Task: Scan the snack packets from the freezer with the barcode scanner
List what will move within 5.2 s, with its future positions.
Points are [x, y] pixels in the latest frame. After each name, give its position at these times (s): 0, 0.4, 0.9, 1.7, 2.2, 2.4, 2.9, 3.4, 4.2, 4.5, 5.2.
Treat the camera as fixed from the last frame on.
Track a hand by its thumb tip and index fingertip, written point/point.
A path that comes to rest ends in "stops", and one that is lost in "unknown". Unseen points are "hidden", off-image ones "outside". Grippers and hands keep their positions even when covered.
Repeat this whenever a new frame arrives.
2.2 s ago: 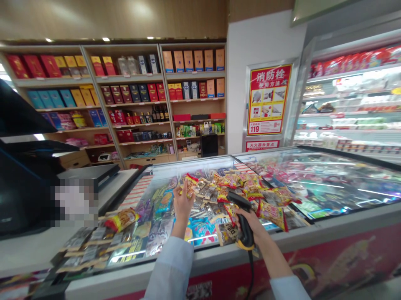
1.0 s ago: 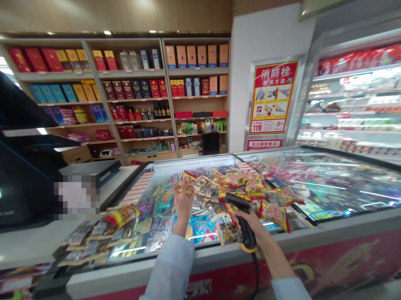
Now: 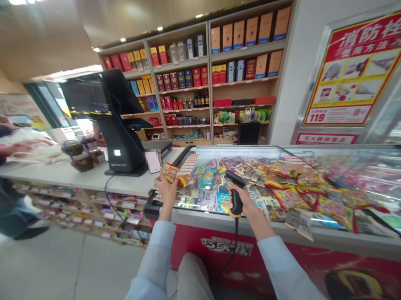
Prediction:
black and yellow barcode scanner: [236, 192] [211, 196] [212, 195] [260, 192] [278, 197] [279, 197] [279, 199] [279, 200] [229, 195] [220, 197] [222, 201]
yellow and red snack packet: [170, 173] [164, 180] stops
small clear brown snack packet: hidden hidden hidden hidden hidden [227, 179] [236, 171] [237, 171] [174, 173] [171, 180] [172, 180]
left hand: [175, 178]/[161, 168] [172, 186]/[166, 179] [174, 188]/[168, 178] [216, 172]/[212, 158] [226, 178]/[218, 169] [227, 181]/[223, 173] [236, 174]/[234, 170] [238, 175]/[238, 172] [178, 176]/[170, 171] [178, 185]/[177, 177] [178, 188]/[177, 179]
right hand: [228, 185]/[231, 190] [204, 190]/[208, 194] [205, 191]/[208, 195] [251, 185]/[254, 191] [269, 188]/[273, 193] [270, 189]/[273, 193] [269, 189]/[273, 197] [270, 190]/[273, 196] [222, 189]/[226, 194] [211, 193]/[216, 197] [213, 195]/[218, 198]

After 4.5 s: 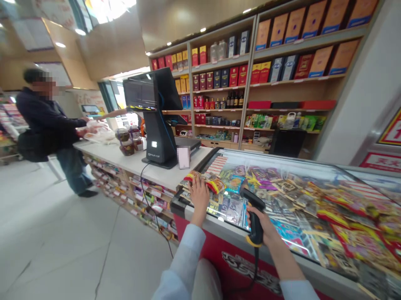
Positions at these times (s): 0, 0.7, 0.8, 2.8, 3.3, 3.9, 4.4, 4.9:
black and yellow barcode scanner: [254, 214] [257, 219] [256, 219] hidden [388, 261] [339, 236] [314, 233] [312, 234]
small clear brown snack packet: hidden hidden hidden [302, 200] [288, 197] [258, 187] [249, 177] [256, 185]
left hand: [205, 187]/[204, 178] [204, 189]/[204, 180] [204, 189]/[204, 180] [306, 207]/[300, 198] [294, 204]/[288, 191] [252, 191]/[262, 187] [247, 186]/[256, 184] [250, 184]/[257, 178]

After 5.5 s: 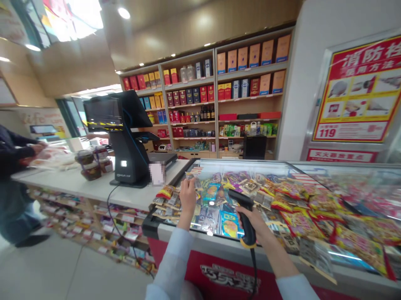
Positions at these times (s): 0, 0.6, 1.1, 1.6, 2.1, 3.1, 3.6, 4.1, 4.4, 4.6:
black and yellow barcode scanner: [244, 215] [209, 212] [206, 215] [207, 215] [244, 211] [304, 230] [307, 231] [306, 232] [307, 233] [305, 227]
small clear brown snack packet: [190, 179] [173, 191] [173, 192] [173, 193] hidden hidden hidden hidden hidden hidden
left hand: [189, 187]/[195, 179] [174, 202]/[176, 192] [176, 203]/[177, 195] [176, 204]/[178, 196] [191, 202]/[194, 192] [261, 204]/[261, 195] [255, 202]/[255, 197] [257, 203]/[255, 198] [260, 204]/[258, 196] [260, 203]/[258, 195]
right hand: [233, 207]/[239, 213] [200, 208]/[204, 212] [198, 209]/[202, 214] [199, 209]/[203, 214] [234, 204]/[239, 212] [290, 215]/[295, 226] [292, 216]/[296, 227] [292, 216]/[295, 229] [294, 217]/[297, 227] [293, 216]/[297, 225]

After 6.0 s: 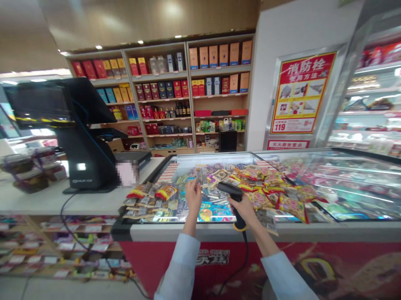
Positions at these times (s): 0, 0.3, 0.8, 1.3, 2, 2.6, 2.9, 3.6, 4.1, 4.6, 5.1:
black and yellow barcode scanner: [235, 203] [219, 205] [189, 204] [187, 205] [187, 206] [224, 192] [253, 191] [258, 197] [256, 198] stops
small clear brown snack packet: [198, 176] [176, 183] [148, 190] [151, 190] stops
small clear brown snack packet: hidden hidden hidden hidden hidden hidden hidden [219, 178] [207, 170] [209, 176] [209, 176]
left hand: [198, 183]/[198, 178] [177, 188]/[174, 180] [145, 194]/[136, 190] [153, 200]/[150, 192] [151, 200]/[147, 193] [176, 190]/[170, 181] [217, 181]/[215, 174] [221, 187]/[212, 177] [205, 176]/[205, 175] [213, 178]/[212, 177] [213, 178]/[212, 176]
right hand: [226, 198]/[231, 203] [211, 199]/[215, 204] [183, 199]/[186, 203] [180, 201]/[183, 206] [181, 201]/[184, 206] [217, 188]/[220, 191] [246, 185]/[249, 189] [251, 188]/[253, 195] [250, 190]/[250, 197] stops

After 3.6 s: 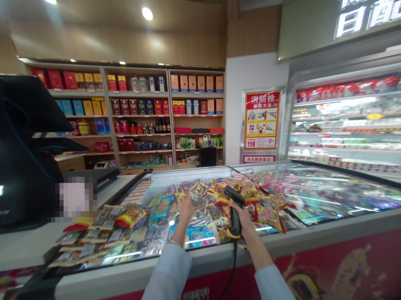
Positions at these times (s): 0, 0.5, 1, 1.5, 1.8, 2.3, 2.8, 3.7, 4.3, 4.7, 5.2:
black and yellow barcode scanner: [235, 210] [233, 212] [232, 213] [233, 214] [232, 212] [175, 219] [148, 235] [166, 229] [244, 209] [252, 216] [251, 214]
small clear brown snack packet: [197, 194] [183, 185] [185, 192] [185, 192] [186, 195] [119, 216] [108, 222] [110, 217] [111, 223] stops
left hand: [198, 205]/[189, 194] [180, 192]/[180, 191] [189, 194]/[188, 193] [189, 194]/[188, 192] [189, 197]/[186, 194] [115, 224]/[111, 215] [112, 228]/[111, 217] [117, 221]/[107, 210] [195, 203]/[191, 190] [208, 213]/[198, 209] [208, 212]/[203, 207]
right hand: [228, 201]/[230, 209] [226, 203]/[228, 211] [227, 205]/[228, 212] [227, 205]/[228, 211] [225, 204]/[227, 210] [171, 211]/[171, 216] [144, 226]/[144, 235] [162, 219]/[163, 225] [239, 201]/[240, 206] [249, 206]/[249, 212] [248, 206]/[248, 210]

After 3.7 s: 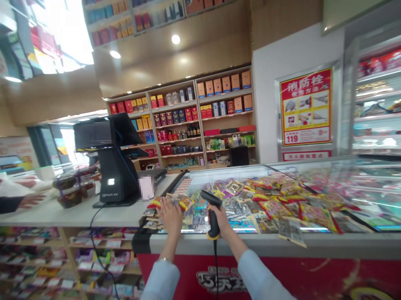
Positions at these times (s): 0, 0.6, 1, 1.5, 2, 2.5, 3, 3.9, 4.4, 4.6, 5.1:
black and yellow barcode scanner: [212, 212] [285, 203] [296, 211] [294, 210] [292, 209] [281, 209] [282, 209] [230, 211] [225, 216] [225, 216] [245, 202]
small clear brown snack packet: hidden hidden [245, 206] [243, 201] [235, 197] [229, 195] [229, 192] [169, 190] [170, 200] [171, 201] [180, 217]
left hand: [176, 204]/[169, 196] [233, 196]/[229, 185] [246, 207]/[236, 202] [246, 206]/[240, 201] [236, 199]/[233, 194] [230, 197]/[226, 193] [231, 197]/[227, 193] [171, 194]/[164, 185] [180, 203]/[179, 200] [180, 201]/[179, 199] [205, 198]/[205, 193]
right hand: [209, 205]/[209, 210] [278, 195]/[280, 200] [292, 201]/[292, 207] [290, 201]/[291, 206] [286, 200]/[287, 206] [273, 202]/[276, 207] [272, 202]/[276, 206] [226, 203]/[228, 208] [219, 209]/[222, 214] [220, 209]/[221, 214] [240, 197]/[242, 201]

